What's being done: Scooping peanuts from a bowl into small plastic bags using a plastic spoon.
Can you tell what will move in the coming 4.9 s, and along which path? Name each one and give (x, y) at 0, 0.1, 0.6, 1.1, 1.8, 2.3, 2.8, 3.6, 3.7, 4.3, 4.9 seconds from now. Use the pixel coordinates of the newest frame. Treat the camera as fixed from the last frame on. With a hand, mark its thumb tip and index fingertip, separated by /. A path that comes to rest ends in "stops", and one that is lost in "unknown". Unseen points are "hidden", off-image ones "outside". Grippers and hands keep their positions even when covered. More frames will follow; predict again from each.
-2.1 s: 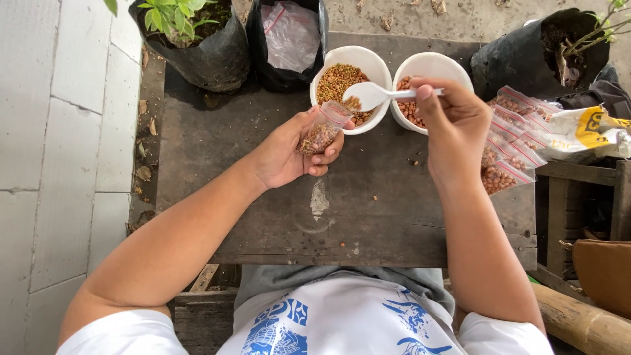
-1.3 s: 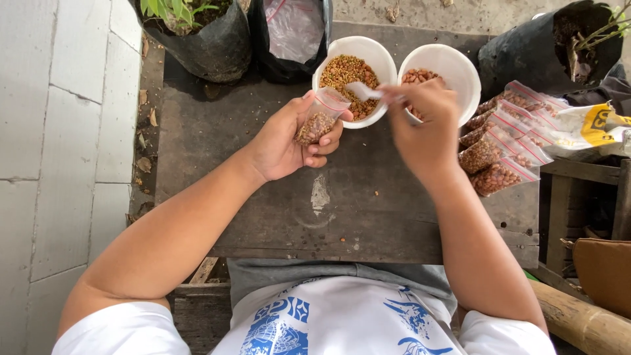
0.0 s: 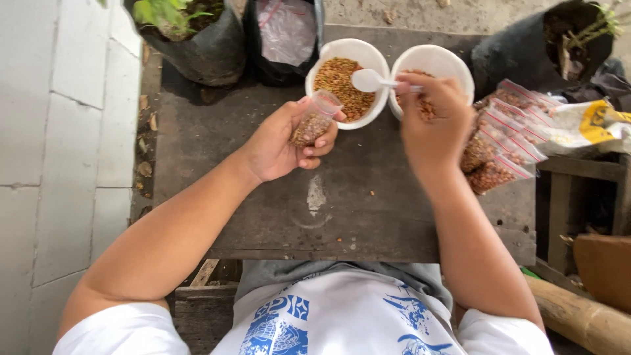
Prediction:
white plastic spoon: (385, 83) (368, 97) (385, 84) (354, 108) (362, 100) (381, 85) (392, 91) (385, 105) (383, 107) (371, 93) (408, 78)
small clear zip bag of peanuts: (314, 120) (314, 122) (316, 125) (316, 131) (309, 118) (311, 122) (347, 132) (335, 132) (334, 132) (320, 110) (336, 127)
left hand: (303, 96)/(339, 121) (304, 99)/(340, 117) (306, 100)/(344, 126) (306, 101)/(340, 133) (297, 96)/(341, 112) (305, 102)/(339, 121) (338, 104)/(375, 129) (328, 102)/(366, 134) (326, 103)/(367, 134) (310, 92)/(346, 111) (331, 106)/(362, 130)
right hand: (400, 81)/(399, 76) (373, 98)/(372, 95) (409, 74)/(403, 75) (380, 102)/(372, 97) (374, 98)/(370, 96) (403, 79)/(396, 78) (425, 81)/(420, 81) (411, 102)/(405, 81) (406, 104)/(402, 77) (375, 88)/(395, 80) (435, 65)/(470, 69)

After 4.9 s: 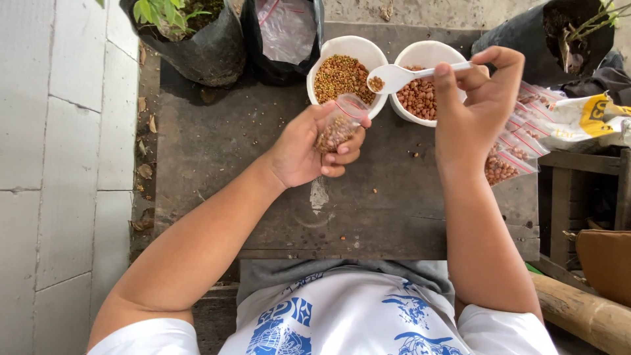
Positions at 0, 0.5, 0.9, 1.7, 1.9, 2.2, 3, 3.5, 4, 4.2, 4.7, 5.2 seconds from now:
white plastic spoon: (413, 75) (381, 102) (379, 108) (412, 74) (373, 99) (392, 83) (386, 92) (379, 95) (399, 78) (367, 100) (399, 80) (395, 84)
small clear zip bag of peanuts: (340, 125) (339, 130) (340, 126) (328, 110) (323, 109) (326, 110) (336, 128) (333, 126) (321, 106) (317, 104) (323, 110) (333, 120)
left hand: (335, 104)/(367, 128) (337, 102)/(371, 126) (338, 102)/(357, 129) (323, 94)/(352, 115) (320, 90)/(350, 108) (321, 90)/(352, 111) (333, 98)/(356, 131) (328, 96)/(347, 133) (311, 87)/(347, 104) (306, 79)/(347, 99) (310, 87)/(351, 109) (324, 95)/(365, 115)
right hand: (441, 62)/(476, 66) (400, 88)/(423, 72) (393, 101)/(390, 88) (441, 67)/(437, 66) (380, 99)/(374, 96) (413, 75)/(406, 73) (409, 80)/(405, 73) (403, 87)/(400, 73) (422, 76)/(415, 72) (375, 103)/(372, 100) (414, 74)/(408, 72) (424, 77)/(417, 71)

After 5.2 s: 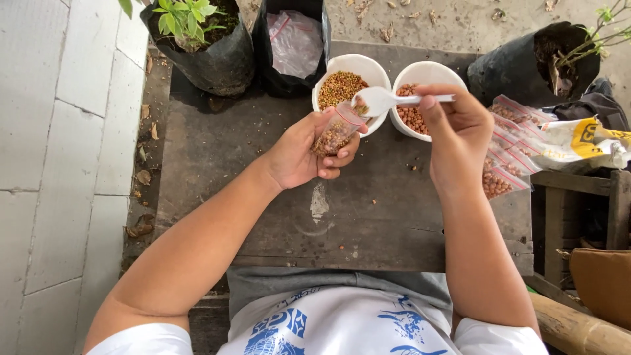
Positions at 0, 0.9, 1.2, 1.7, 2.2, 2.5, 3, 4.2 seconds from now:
white plastic spoon: (396, 100) (372, 113) (356, 118) (363, 110) (392, 94) (395, 99) (378, 112) (395, 94)
small clear zip bag of peanuts: (336, 131) (310, 103) (315, 108) (316, 108) (325, 114) (335, 130) (334, 135) (329, 120)
left hand: (329, 108)/(367, 128) (298, 82)/(330, 97) (305, 86)/(338, 103) (306, 87)/(341, 102) (307, 90)/(352, 113) (327, 106)/(365, 129) (330, 107)/(355, 138) (319, 96)/(351, 123)
right hand: (424, 94)/(417, 89) (394, 119)/(382, 120) (371, 119)/(359, 123) (367, 114)/(364, 113) (407, 91)/(403, 88) (418, 94)/(414, 89) (404, 112)/(399, 105) (413, 92)/(406, 90)

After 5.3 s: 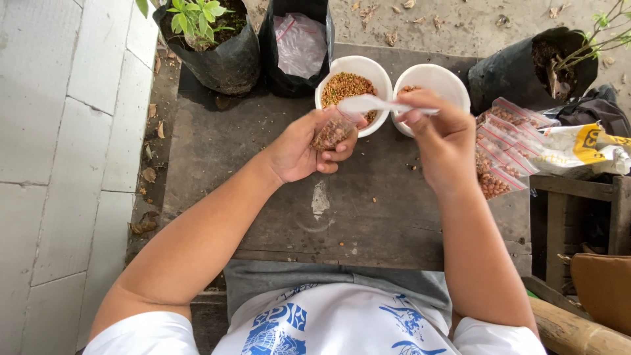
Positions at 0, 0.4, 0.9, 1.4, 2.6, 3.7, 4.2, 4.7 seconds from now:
white plastic spoon: (383, 105) (395, 95) (386, 105) (406, 93) (379, 110) (380, 115) (387, 99) (388, 106)
small clear zip bag of peanuts: (334, 130) (324, 111) (326, 114) (336, 125) (331, 120) (338, 137) (322, 114) (317, 116)
left hand: (330, 100)/(345, 138) (308, 88)/(350, 104) (313, 93)/(354, 108) (331, 107)/(359, 130) (319, 96)/(362, 116) (336, 105)/(355, 143) (318, 95)/(350, 113) (314, 95)/(343, 116)
right hand: (408, 109)/(398, 96) (406, 94)/(400, 91) (395, 103)/(390, 100) (431, 88)/(422, 85) (384, 106)/(381, 102) (394, 111)/(391, 94) (398, 104)/(391, 97) (400, 103)/(395, 97)

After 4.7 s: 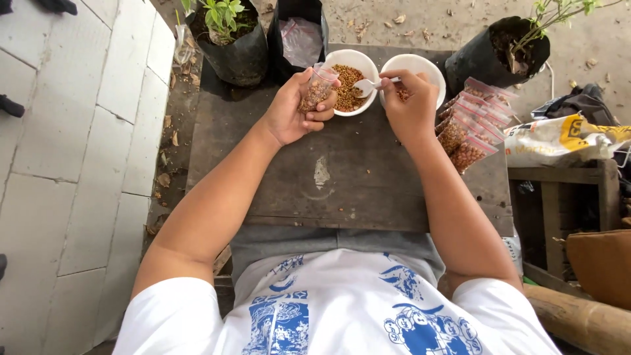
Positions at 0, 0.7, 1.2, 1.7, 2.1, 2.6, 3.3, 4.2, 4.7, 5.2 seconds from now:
white plastic spoon: (376, 85) (380, 76) (370, 85) (366, 88) (384, 73) (369, 87) (384, 79) (362, 84) (378, 83) (375, 85)
small clear zip bag of peanuts: (317, 89) (326, 95) (334, 107) (332, 108) (319, 88) (322, 90) (326, 92) (328, 104) (321, 92) (321, 92)
left hand: (314, 71)/(337, 88) (321, 78)/(345, 99) (328, 88)/(357, 107) (329, 88)/(353, 107) (316, 73)/(339, 89) (320, 74)/(343, 91) (322, 76)/(345, 95) (328, 84)/(354, 103) (315, 73)/(342, 90) (315, 73)/(343, 90)
right hand: (385, 82)/(381, 76) (394, 71)/(389, 70) (384, 73)/(380, 69) (376, 78)/(371, 68) (398, 67)/(390, 67) (375, 88)/(368, 87) (400, 70)/(391, 73) (380, 84)/(367, 77) (386, 79)/(379, 76) (386, 79)/(378, 77)

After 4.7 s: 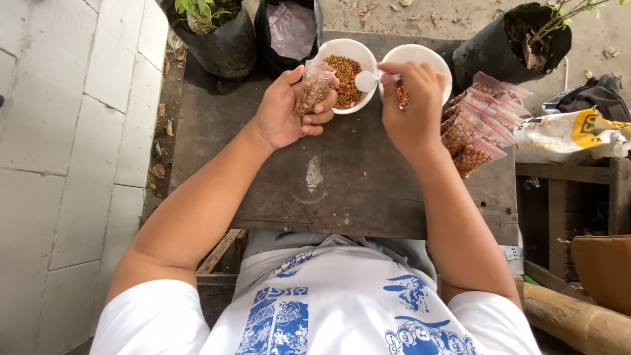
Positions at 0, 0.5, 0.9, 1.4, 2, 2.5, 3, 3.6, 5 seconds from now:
white plastic spoon: (377, 80) (373, 81) (387, 70) (365, 78) (380, 72) (376, 76) (378, 73) (361, 79) (384, 67)
small clear zip bag of peanuts: (313, 90) (312, 89) (322, 96) (324, 103) (314, 89) (316, 88) (328, 101) stops
left hand: (305, 68)/(336, 87) (306, 68)/(337, 88) (314, 77)/(344, 98) (325, 81)/(352, 105) (308, 68)/(336, 88) (312, 71)/(340, 91) (321, 79)/(344, 106) (320, 79)/(346, 106) (324, 87)/(350, 107)
right hand: (386, 76)/(377, 72) (386, 74)/(377, 72) (408, 59)/(398, 61) (389, 71)/(378, 71) (399, 65)/(389, 65) (392, 67)/(385, 67) (397, 58)/(389, 59) (379, 71)/(372, 60) (411, 60)/(400, 58)

